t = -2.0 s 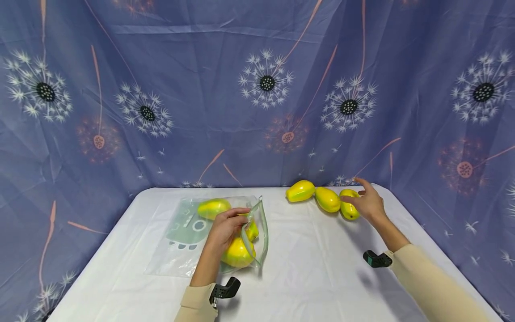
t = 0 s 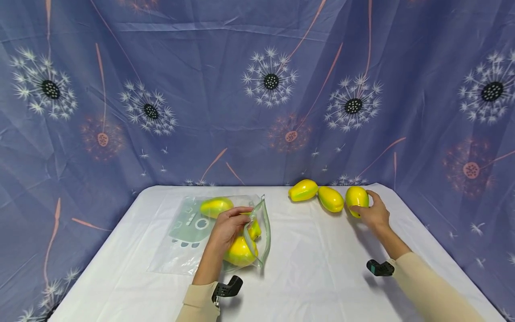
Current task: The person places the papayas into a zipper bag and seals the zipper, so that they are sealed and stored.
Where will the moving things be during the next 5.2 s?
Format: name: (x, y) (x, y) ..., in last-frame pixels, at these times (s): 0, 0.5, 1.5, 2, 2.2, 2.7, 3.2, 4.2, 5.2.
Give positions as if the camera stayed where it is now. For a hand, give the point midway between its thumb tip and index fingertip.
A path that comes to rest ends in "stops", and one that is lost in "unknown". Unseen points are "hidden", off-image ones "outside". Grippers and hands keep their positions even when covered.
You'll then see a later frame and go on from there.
yellow-green papaya: (253, 228) (253, 228) (253, 228) (253, 228) (253, 228) (253, 228) (253, 228) (253, 228) (248, 217)
yellow-green papaya: (357, 201) (351, 193) (312, 207) (300, 211) (295, 215) (285, 232) (282, 240) (278, 244) (270, 244)
right hand: (364, 200) (357, 191) (318, 209) (305, 214) (300, 218) (291, 233) (289, 239) (284, 243) (275, 244)

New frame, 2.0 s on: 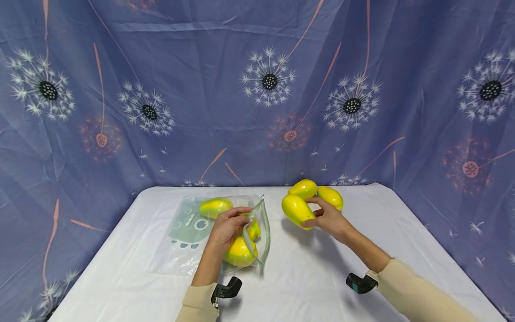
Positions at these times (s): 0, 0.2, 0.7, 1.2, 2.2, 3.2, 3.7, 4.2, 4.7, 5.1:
yellow-green papaya: (253, 228) (253, 228) (253, 228) (253, 228) (253, 228) (247, 218) (244, 212) (242, 209) stops
yellow-green papaya: (240, 252) (240, 252) (240, 252) (240, 252) (240, 252) (233, 253) (225, 254) (216, 254) (210, 253) (209, 253)
yellow-green papaya: (299, 211) (295, 215) (283, 232) (281, 241) (276, 245) (268, 244) (263, 243) (256, 244) (251, 244) (250, 242)
right hand: (304, 214) (299, 218) (291, 233) (288, 239) (283, 244) (274, 244) (269, 245) (261, 245) stops

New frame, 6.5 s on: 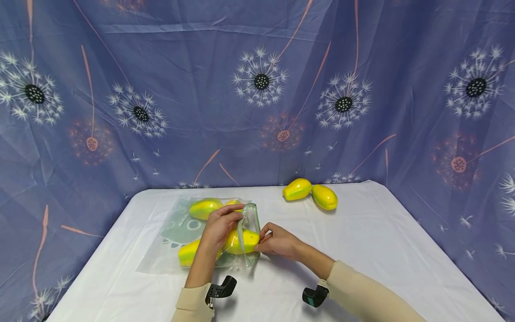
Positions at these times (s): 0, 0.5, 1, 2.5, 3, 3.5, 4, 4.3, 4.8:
yellow-green papaya: (200, 253) (194, 253) (186, 251) stops
yellow-green papaya: (241, 241) (236, 241) (230, 242) stops
right hand: (257, 245) (253, 247) (249, 249) (311, 188) (326, 188) stops

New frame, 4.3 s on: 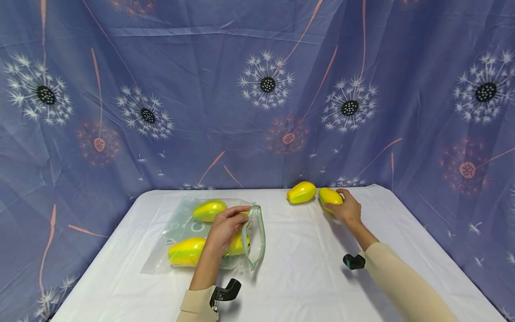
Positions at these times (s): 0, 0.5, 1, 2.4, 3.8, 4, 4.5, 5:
yellow-green papaya: (332, 200) (330, 197) (321, 197) (279, 226) (262, 233) (260, 235) stops
right hand: (335, 198) (333, 195) (322, 195) (280, 226) (262, 235) (260, 237) (259, 237) (267, 241)

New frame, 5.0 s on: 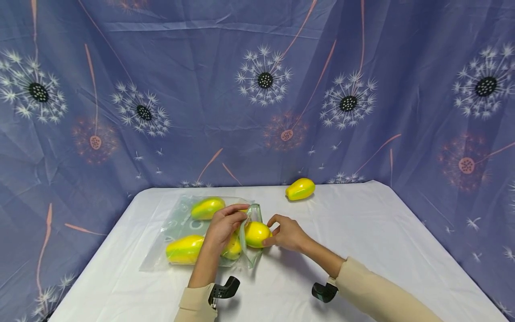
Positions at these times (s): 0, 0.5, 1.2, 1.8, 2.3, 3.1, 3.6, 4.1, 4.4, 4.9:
yellow-green papaya: (188, 250) (182, 250) (180, 249) (177, 249) (176, 247) stops
yellow-green papaya: (227, 246) (221, 246) (217, 246) (213, 247) (210, 249) stops
yellow-green papaya: (257, 234) (252, 234) (247, 235) (242, 236) (239, 238) stops
right hand: (265, 239) (257, 238) (251, 238) (248, 238) (248, 240) (262, 227) (297, 195) (308, 185) (308, 187) (303, 188)

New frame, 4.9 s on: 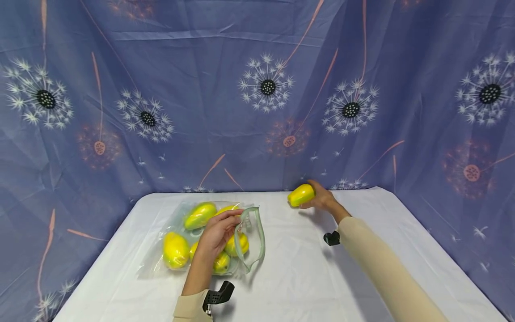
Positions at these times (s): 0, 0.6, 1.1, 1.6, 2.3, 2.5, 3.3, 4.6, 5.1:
yellow-green papaya: (226, 214) (226, 214) (226, 214) (226, 214) (226, 214) (226, 214) (226, 214) (217, 218) (214, 218)
yellow-green papaya: (302, 196) (302, 196) (300, 197) (300, 198) (283, 213) (279, 217) (261, 227) (248, 223) (244, 221)
right hand: (305, 194) (308, 196) (307, 195) (307, 197) (289, 212) (284, 217) (266, 228) (254, 224) (253, 225)

